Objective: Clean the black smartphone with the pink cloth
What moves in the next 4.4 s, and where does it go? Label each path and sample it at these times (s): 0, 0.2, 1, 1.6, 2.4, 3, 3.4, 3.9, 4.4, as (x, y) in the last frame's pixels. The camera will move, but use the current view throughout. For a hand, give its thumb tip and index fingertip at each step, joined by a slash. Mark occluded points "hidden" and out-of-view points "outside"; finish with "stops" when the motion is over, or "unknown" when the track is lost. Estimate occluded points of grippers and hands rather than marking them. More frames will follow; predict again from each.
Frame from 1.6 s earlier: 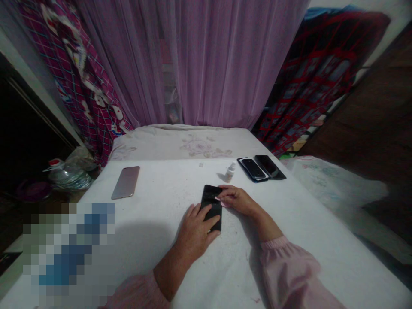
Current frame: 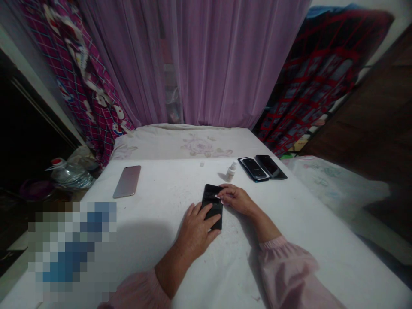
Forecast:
small pink cloth: hidden (221, 190) (219, 195) (218, 199) (217, 189) (216, 189) (218, 200) (220, 190) (220, 197)
left hand: (219, 231)/(220, 216) (219, 231)/(220, 216) (219, 231)/(220, 216) (219, 231)/(220, 216) (218, 229)/(211, 231) (218, 231)/(211, 233) (218, 230)/(215, 230) (219, 230)/(222, 225) (219, 231)/(221, 224)

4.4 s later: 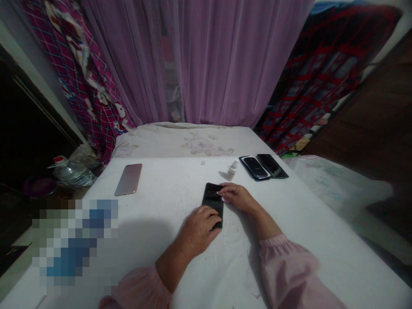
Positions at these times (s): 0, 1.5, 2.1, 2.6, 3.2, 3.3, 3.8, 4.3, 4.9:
small pink cloth: (221, 196) (223, 201) (222, 197) (219, 191) (220, 201) (219, 196) (221, 189) (213, 196) (212, 201)
left hand: (220, 229)/(222, 222) (220, 228)/(222, 222) (220, 229)/(223, 222) (219, 227)/(222, 222) (220, 228)/(223, 222) (219, 228)/(223, 222) (210, 216)/(211, 209) (212, 217)/(215, 216) (209, 217)/(208, 206)
right hand: (221, 195)/(218, 194) (222, 199)/(221, 200) (222, 196)/(218, 195) (221, 192)/(216, 190) (219, 200)/(217, 199) (219, 195)/(216, 193) (222, 188)/(220, 187) (214, 193)/(208, 190) (214, 200)/(210, 199)

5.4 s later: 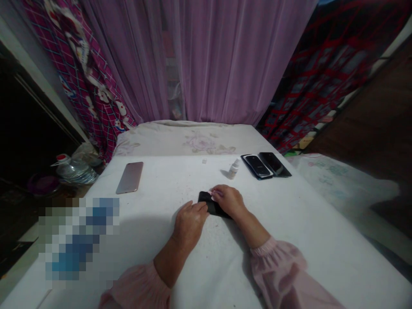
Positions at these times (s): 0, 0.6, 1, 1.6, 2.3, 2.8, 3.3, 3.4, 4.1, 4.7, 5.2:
small pink cloth: (212, 195) (213, 197) (219, 204) (226, 205) (241, 189) (236, 201) (226, 197) (229, 194) (224, 194) (241, 197) (245, 205)
left hand: (207, 212)/(209, 210) (207, 211)/(209, 208) (206, 211)/(208, 208) (207, 211)/(208, 208) (208, 211)/(206, 199) (211, 210)/(203, 190) (208, 210)/(203, 190) (208, 211)/(203, 191) (210, 210)/(203, 190) (207, 212)/(203, 193) (211, 212)/(204, 196)
right hand: (213, 194)/(210, 194) (214, 196)/(212, 196) (219, 203)/(217, 204) (227, 201)/(225, 203) (243, 188)/(239, 189) (240, 202)/(233, 199) (231, 200)/(224, 197) (234, 199)/(226, 196) (228, 195)/(222, 194) (246, 196)/(241, 194) (250, 205)/(244, 202)

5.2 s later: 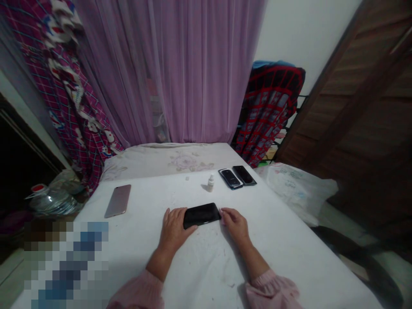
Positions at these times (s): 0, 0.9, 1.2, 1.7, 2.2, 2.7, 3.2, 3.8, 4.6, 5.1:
small pink cloth: (221, 213) (200, 214) (208, 210) (220, 208) (219, 207) (218, 210) (209, 213) (211, 213) (212, 214) (209, 206)
left hand: (194, 223)/(188, 210) (189, 220)/(193, 214) (190, 220)/(193, 215) (182, 212)/(185, 210) (182, 216)/(186, 212) (187, 231)/(189, 223) (201, 224)/(197, 207) stops
right hand: (225, 212)/(221, 211) (205, 216)/(198, 208) (211, 212)/(205, 205) (222, 207)/(219, 204) (223, 207)/(219, 204) (222, 207)/(219, 205) (212, 215)/(206, 212) (214, 215)/(208, 211) (216, 218)/(209, 213) (211, 208)/(207, 206)

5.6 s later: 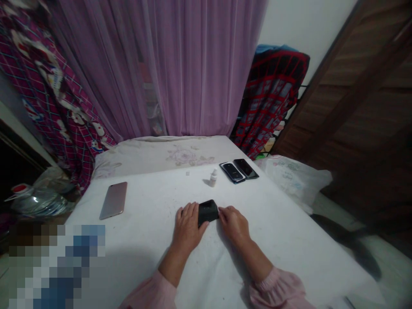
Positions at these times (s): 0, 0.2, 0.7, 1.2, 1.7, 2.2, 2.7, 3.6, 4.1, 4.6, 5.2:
small pink cloth: (220, 209) (215, 204) (220, 210) (216, 210) (209, 199) (213, 207) (217, 207) (205, 210) (202, 203) (204, 207) (208, 209)
left hand: (204, 220)/(200, 204) (204, 219)/(200, 204) (204, 219)/(200, 204) (204, 219)/(200, 203) (203, 219)/(199, 204) (204, 220)/(199, 204) (196, 216)/(192, 202) (198, 222)/(195, 206) (198, 222)/(196, 207) (199, 222)/(196, 207) (192, 225)/(191, 207)
right hand: (221, 212)/(217, 210) (217, 205)/(214, 205) (221, 212)/(217, 210) (223, 215)/(214, 208) (213, 199)/(207, 198) (217, 209)/(210, 208) (220, 209)/(214, 207) (209, 211)/(203, 210) (205, 204)/(199, 203) (208, 209)/(201, 208) (212, 210)/(206, 209)

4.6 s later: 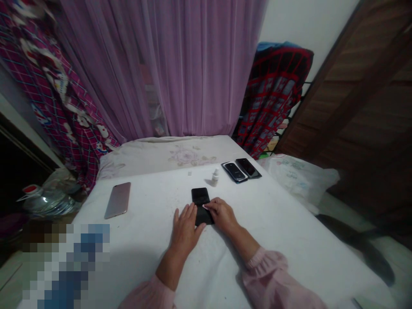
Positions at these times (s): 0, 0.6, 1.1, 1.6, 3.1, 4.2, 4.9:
black smartphone: (202, 207) (199, 209) (199, 212) (200, 213) (196, 216) stops
small pink cloth: (205, 207) (210, 209) (207, 207) (202, 217) (206, 202) (211, 204) (209, 204)
left hand: (201, 222)/(197, 207) (194, 225)/(193, 207) (196, 228)/(191, 207) (195, 230)/(192, 208) (194, 226)/(187, 209) stops
right hand: (209, 208)/(203, 207) (213, 210)/(208, 209) (210, 209)/(205, 207) (206, 218)/(200, 217) (209, 205)/(203, 203) (215, 207)/(214, 196) (210, 205)/(209, 208)

